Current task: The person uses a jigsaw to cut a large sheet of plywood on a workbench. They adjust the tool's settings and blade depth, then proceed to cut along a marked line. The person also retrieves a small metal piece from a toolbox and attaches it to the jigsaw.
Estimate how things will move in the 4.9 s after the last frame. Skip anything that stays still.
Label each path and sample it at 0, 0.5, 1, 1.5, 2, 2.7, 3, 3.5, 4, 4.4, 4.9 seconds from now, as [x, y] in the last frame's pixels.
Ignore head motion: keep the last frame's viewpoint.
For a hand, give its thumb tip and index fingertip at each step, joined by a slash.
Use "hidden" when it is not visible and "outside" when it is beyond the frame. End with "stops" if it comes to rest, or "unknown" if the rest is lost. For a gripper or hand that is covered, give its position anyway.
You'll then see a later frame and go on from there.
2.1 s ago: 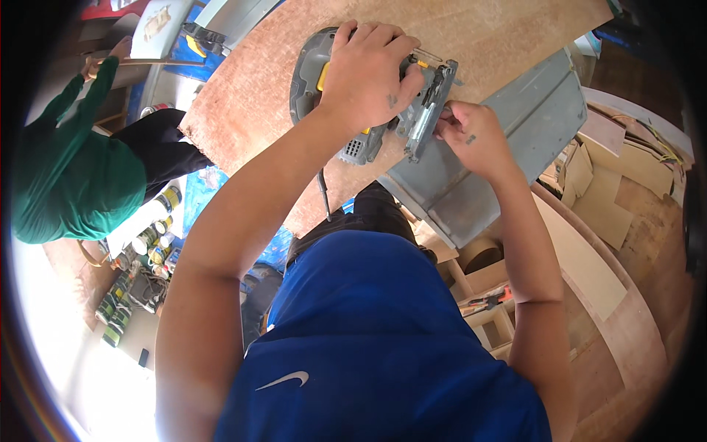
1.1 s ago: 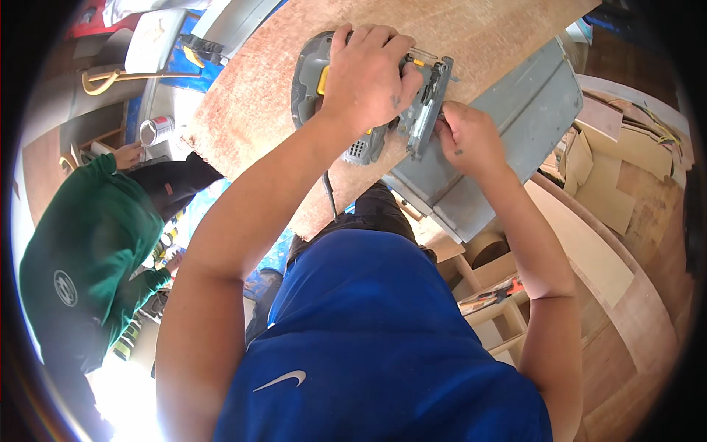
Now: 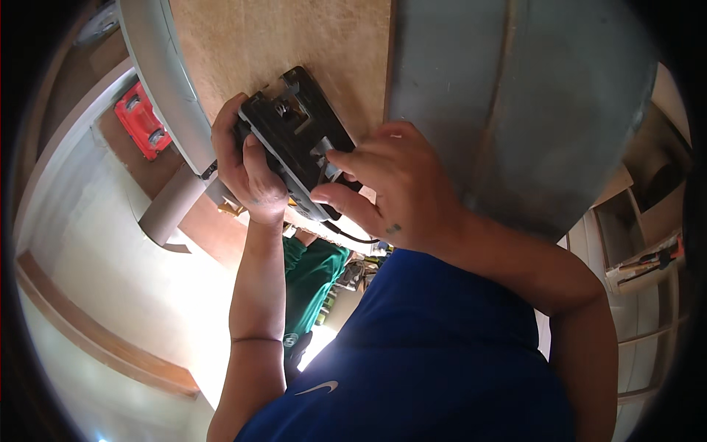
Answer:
grey and yellow corded jigsaw: [293, 144] [290, 149] [292, 149] [290, 146] [293, 146] [306, 150] [304, 142] [278, 172] [310, 248] [311, 251] [349, 266]
small metal hex key: hidden hidden hidden [334, 171] hidden hidden hidden [388, 149] [440, 217] [417, 244] [385, 221]
left hand: [248, 136]/[245, 101] [246, 141]/[244, 103] [246, 141]/[244, 105] [245, 140]/[243, 104] [249, 143]/[243, 103] [276, 125]/[262, 93] [304, 131]/[286, 75] [264, 179]/[257, 141] [317, 263]/[283, 240] [323, 267]/[286, 247] [351, 273]/[318, 257]
right hand: [322, 199]/[338, 169] [346, 199]/[350, 184] [346, 181]/[348, 182] [335, 180]/[336, 170] [353, 183]/[352, 173] [386, 145]/[379, 133] [408, 150]/[400, 150] [384, 145]/[377, 137] [434, 198]/[427, 196] [410, 228]/[403, 226] [388, 225]/[383, 218]

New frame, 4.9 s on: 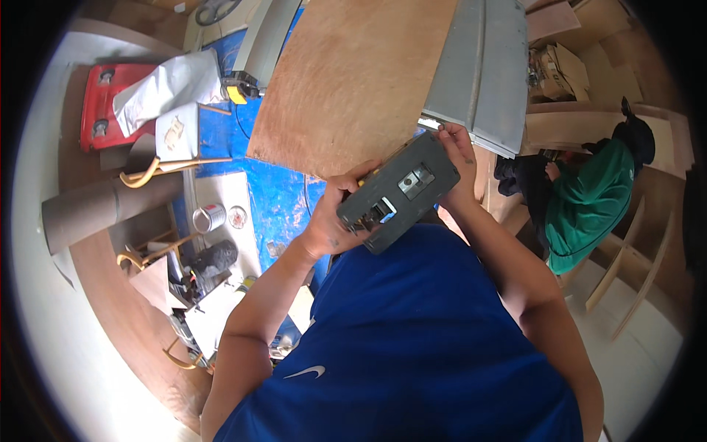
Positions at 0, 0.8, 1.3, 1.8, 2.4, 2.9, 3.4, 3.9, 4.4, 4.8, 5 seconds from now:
grey and yellow corded jigsaw: [395, 192] [415, 184] [413, 184] [407, 180] [416, 187] [420, 188] [415, 188] [410, 187] stops
small metal hex key: [441, 128] [466, 134] [486, 140] [456, 169] [439, 177] [441, 181] [436, 181] [430, 173] hidden hidden hidden
left hand: [381, 223]/[360, 182] [375, 170]/[391, 144] [379, 147]/[412, 147] [377, 148]/[406, 149] [384, 156]/[405, 151] [387, 157]/[406, 151] unknown
right hand: [444, 130]/[438, 128] [435, 116]/[429, 114] [485, 142]/[485, 129] [458, 174]/[457, 165] [450, 190]/[449, 177] [454, 193]/[448, 181] [453, 191]/[446, 180] [451, 183]/[434, 172] [450, 182]/[430, 176] [443, 186]/[435, 181] [441, 188]/[435, 183]

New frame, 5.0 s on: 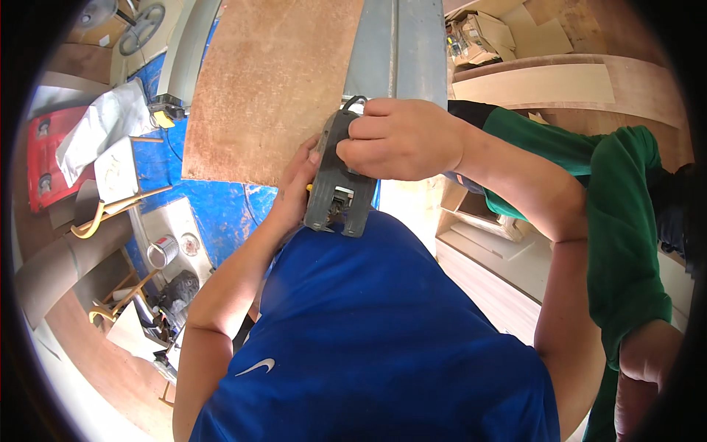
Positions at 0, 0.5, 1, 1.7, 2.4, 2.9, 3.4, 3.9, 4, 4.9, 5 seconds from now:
left hand: [315, 151]/[327, 138] [316, 151]/[327, 135] [321, 150]/[327, 134] [324, 151]/[328, 136] [320, 153]/[328, 136] [315, 148]/[327, 135] [312, 149]/[326, 136] [302, 133]/[329, 127] [306, 131]/[333, 125] [317, 138]/[333, 132] [320, 140]/[332, 133]
right hand: [368, 162]/[361, 158] [356, 152]/[352, 143] [378, 158]/[372, 150] [371, 168]/[369, 158] [373, 157]/[357, 152] [363, 147]/[348, 144] [376, 110]/[364, 109] [348, 109]/[349, 121] [340, 113]/[339, 126] stops

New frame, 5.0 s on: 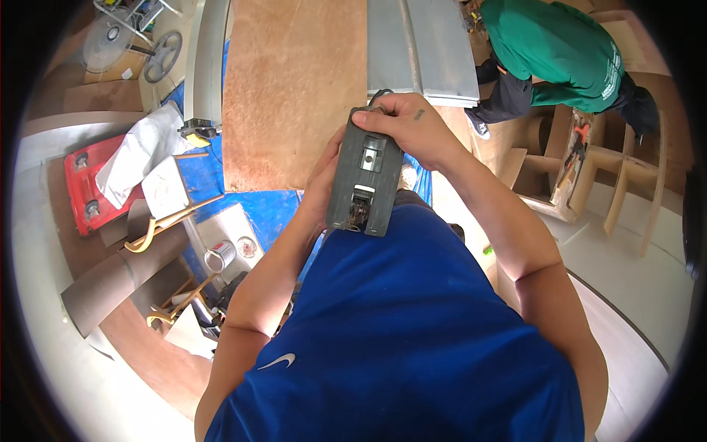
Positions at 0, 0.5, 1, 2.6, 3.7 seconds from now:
grey and yellow corded jigsaw: [366, 173] [373, 167] stops
small metal hex key: hidden [405, 96] [380, 144] [390, 152] hidden
left hand: [344, 142]/[360, 131] [355, 142]/[366, 128] [362, 147]/[364, 125] [369, 147]/[366, 125] [363, 150]/[364, 127]
right hand: [354, 118]/[365, 129] [407, 103]/[405, 101] [388, 148]/[390, 141] [401, 159]/[390, 145] [405, 156]/[389, 152]

